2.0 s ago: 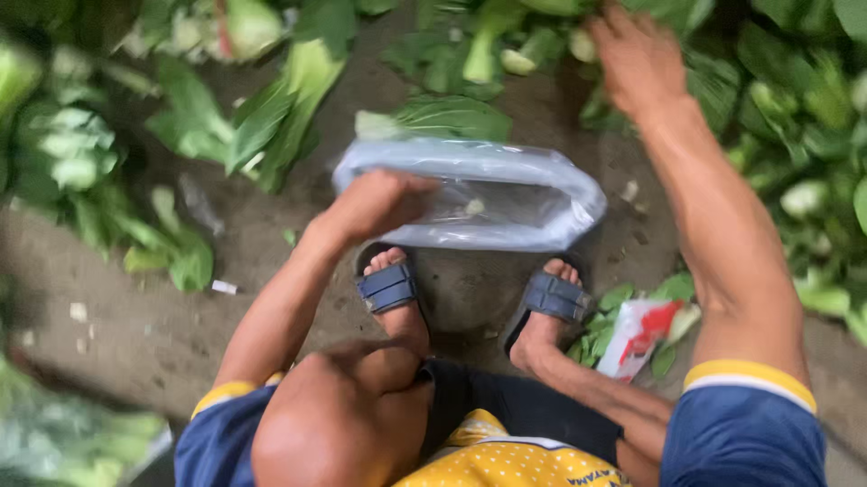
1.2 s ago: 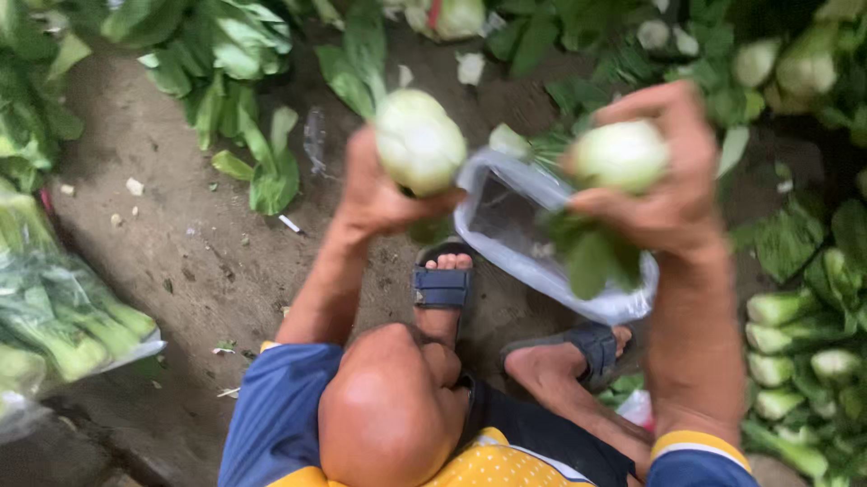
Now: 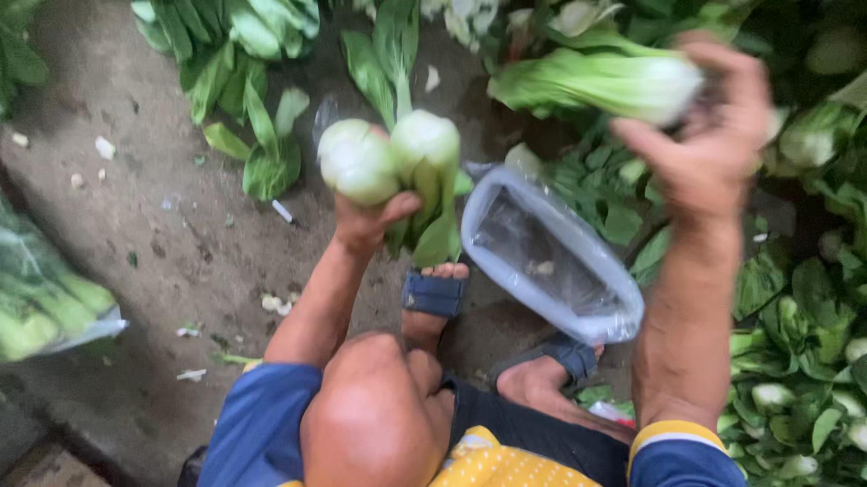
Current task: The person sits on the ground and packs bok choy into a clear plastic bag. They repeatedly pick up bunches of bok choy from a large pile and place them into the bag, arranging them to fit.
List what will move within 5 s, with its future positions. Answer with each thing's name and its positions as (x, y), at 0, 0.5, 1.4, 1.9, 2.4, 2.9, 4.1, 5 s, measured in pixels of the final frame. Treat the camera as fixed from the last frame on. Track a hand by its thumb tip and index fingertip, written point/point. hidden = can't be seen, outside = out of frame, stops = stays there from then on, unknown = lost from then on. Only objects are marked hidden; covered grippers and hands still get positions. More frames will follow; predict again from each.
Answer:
clear plastic bag: (549, 254) (549, 254) (549, 254) (549, 254) (557, 266) (547, 240) (521, 244) (526, 250)
bunch of bok choy: (396, 173) (539, 219) (553, 231) (673, 266) (507, 239) (508, 240) (521, 238) (490, 250)
left hand: (419, 200)/(391, 142) (524, 248)/(494, 183) (539, 244)/(528, 209) (548, 254)/(552, 171) (540, 201)/(543, 190) (528, 175)/(530, 166) (452, 253)/(446, 201) (484, 213)/(490, 167)
right hand: (627, 133)/(687, 74) (614, 269)/(671, 157) (555, 254)/(661, 209) (627, 310)/(740, 246) (513, 279)/(540, 207) (513, 222)/(526, 186) (478, 240)/(485, 219) (504, 214)/(500, 196)

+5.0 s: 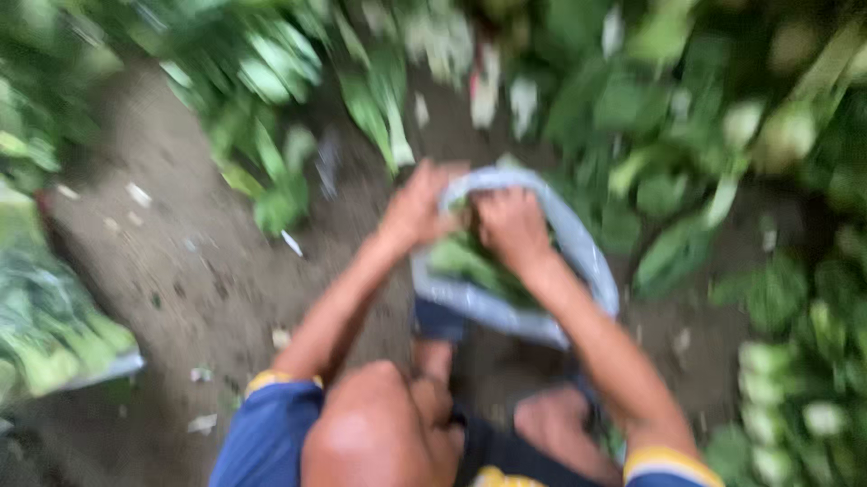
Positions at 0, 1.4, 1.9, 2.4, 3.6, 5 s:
clear plastic bag: (515, 254) (550, 237) (563, 222) (544, 205) (578, 235) (578, 235)
bunch of bok choy: (477, 257) (527, 234) (517, 212) stops
bunch of bok choy: hidden hidden hidden (306, 28) (385, 186) (517, 258)
left hand: (465, 217)/(465, 166) (497, 226)/(542, 200) (474, 174)/(502, 120) (340, 39)/outside (397, 198)/(350, 136) (515, 304)/(510, 254)
right hand: (488, 219)/(482, 200) (686, 256)/(688, 238) (651, 257)/(679, 196) (529, 157)/(543, 122) (391, 174)/(402, 122) (566, 315)/(601, 252)

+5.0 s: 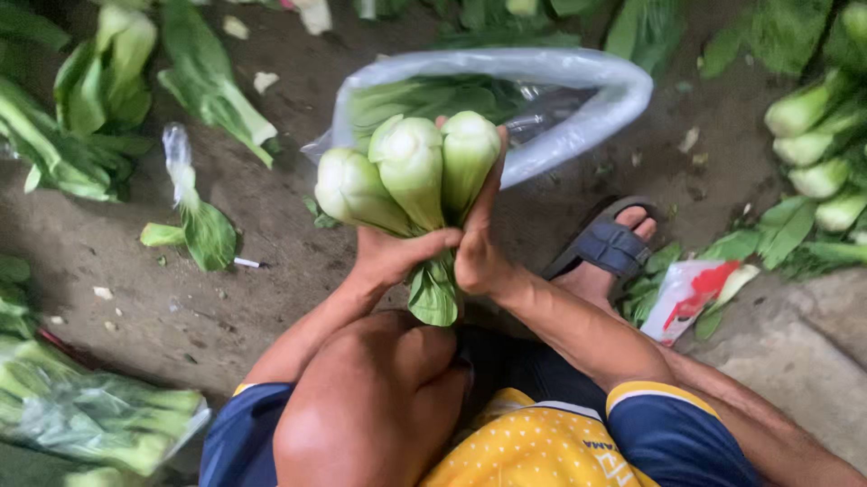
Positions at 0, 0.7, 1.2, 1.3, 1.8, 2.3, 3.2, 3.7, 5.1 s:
clear plastic bag: (501, 111) (501, 111) (498, 133) (506, 130) (501, 128) (518, 112) (517, 127) (535, 128) (558, 114)
bunch of bok choy: (417, 189) (466, 116) (584, 120) (576, 130) (569, 119) (572, 111) (562, 90) (558, 101) (532, 116)
left hand: (449, 232)/(424, 178) (460, 158)/(445, 95) (553, 163)/(554, 78) (541, 167)/(550, 91) (562, 113)/(562, 34) (567, 75)/(577, 56) (562, 145)/(583, 132) (582, 150)/(608, 99) (606, 146)/(610, 93)
right hand: (472, 241)/(505, 129) (625, 123)/(683, 113) (647, 125)/(650, 108) (645, 125)/(657, 106) (638, 102)/(641, 92) (646, 110)/(648, 100) (629, 152)/(629, 154) (665, 150)/(662, 159) (691, 67)/(693, 67)

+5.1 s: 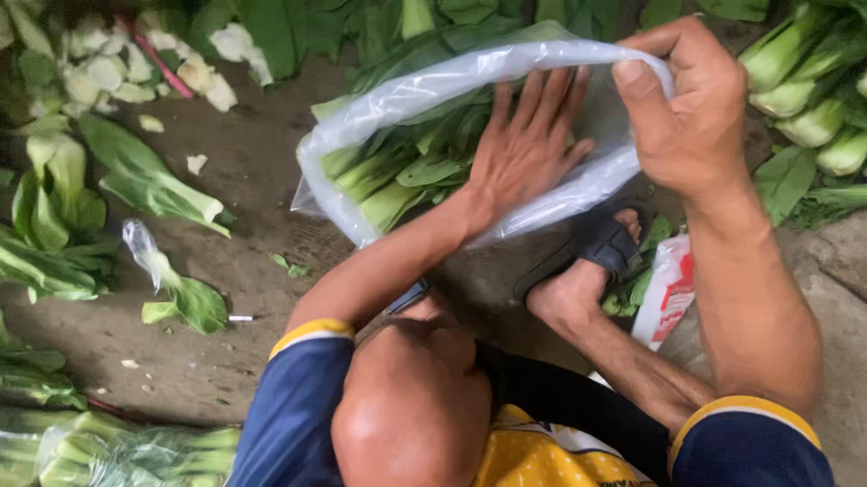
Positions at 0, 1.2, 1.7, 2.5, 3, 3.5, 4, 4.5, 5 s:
clear plastic bag: (481, 142) (469, 148) (522, 160) stops
bunch of bok choy: (467, 135) (576, 144) (576, 144) (576, 144) (576, 144) hidden hidden hidden hidden
bunch of bok choy: hidden hidden outside (796, 150) outside (784, 140) (737, 188) (699, 176) (766, 128)
left hand: (570, 139)/(563, 79) (324, 171)/(298, 136) (821, 220)/outside (830, 218)/(828, 109) (817, 246)/(787, 153) (795, 208)/(769, 65) (730, 247)/(685, 138) (690, 222)/(645, 96) (678, 183)/(621, 116)
right hand: (620, 64)/(627, 57) (828, 132)/(854, 95) outside outside outside outside (819, 208)/(836, 146) (853, 237)/outside outside

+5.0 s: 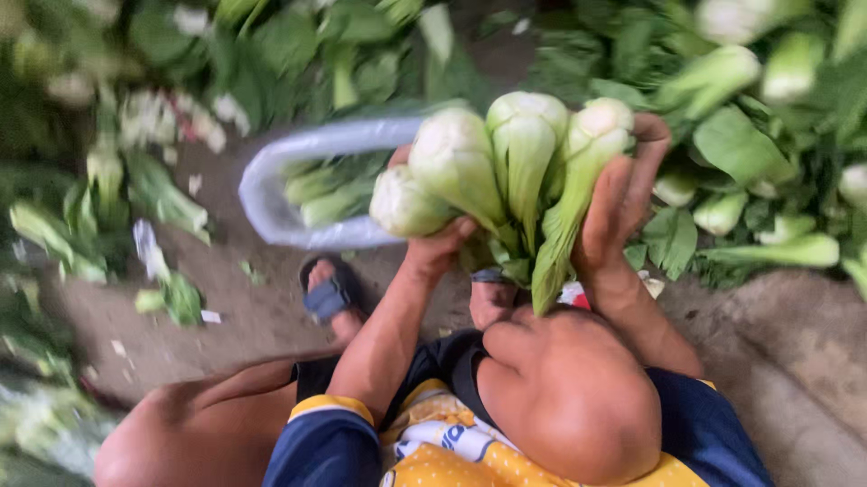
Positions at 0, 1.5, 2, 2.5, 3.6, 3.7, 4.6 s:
clear plastic bag: (332, 183) (337, 152) (318, 148) (298, 144) (311, 148) (301, 154) (307, 157)
bunch of bok choy: (501, 176) (343, 163) (356, 163) (332, 151) (343, 131) (327, 141) (322, 182)
left hand: (478, 216)/(461, 173) (247, 143)/(243, 136) unknown
right hand: (600, 180)/(617, 130) (362, 190)/(278, 136) (274, 137)/(252, 125) (279, 194)/(252, 190) (295, 219)/(284, 207) (274, 220)/(257, 213) (250, 155)/(231, 146)

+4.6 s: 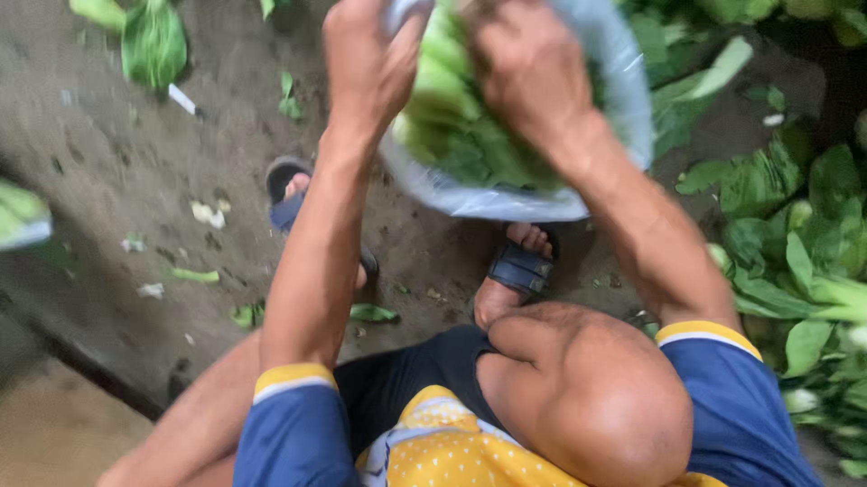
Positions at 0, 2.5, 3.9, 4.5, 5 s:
clear plastic bag: (515, 108) (637, 211) stops
bunch of bok choy: (467, 115) (471, 151) (471, 151) (471, 151) hidden
bunch of bok choy: hidden (720, 264) (581, 103) (586, 243) (471, 200)
left hand: (423, 6)/outside (715, 337)/(805, 248) (598, 156)/(574, 52) (558, 266)/(577, 182) (441, 226)/(460, 170)
right hand: (477, 60)/(473, 33) outside outside (681, 303)/(712, 197) (805, 35)/outside

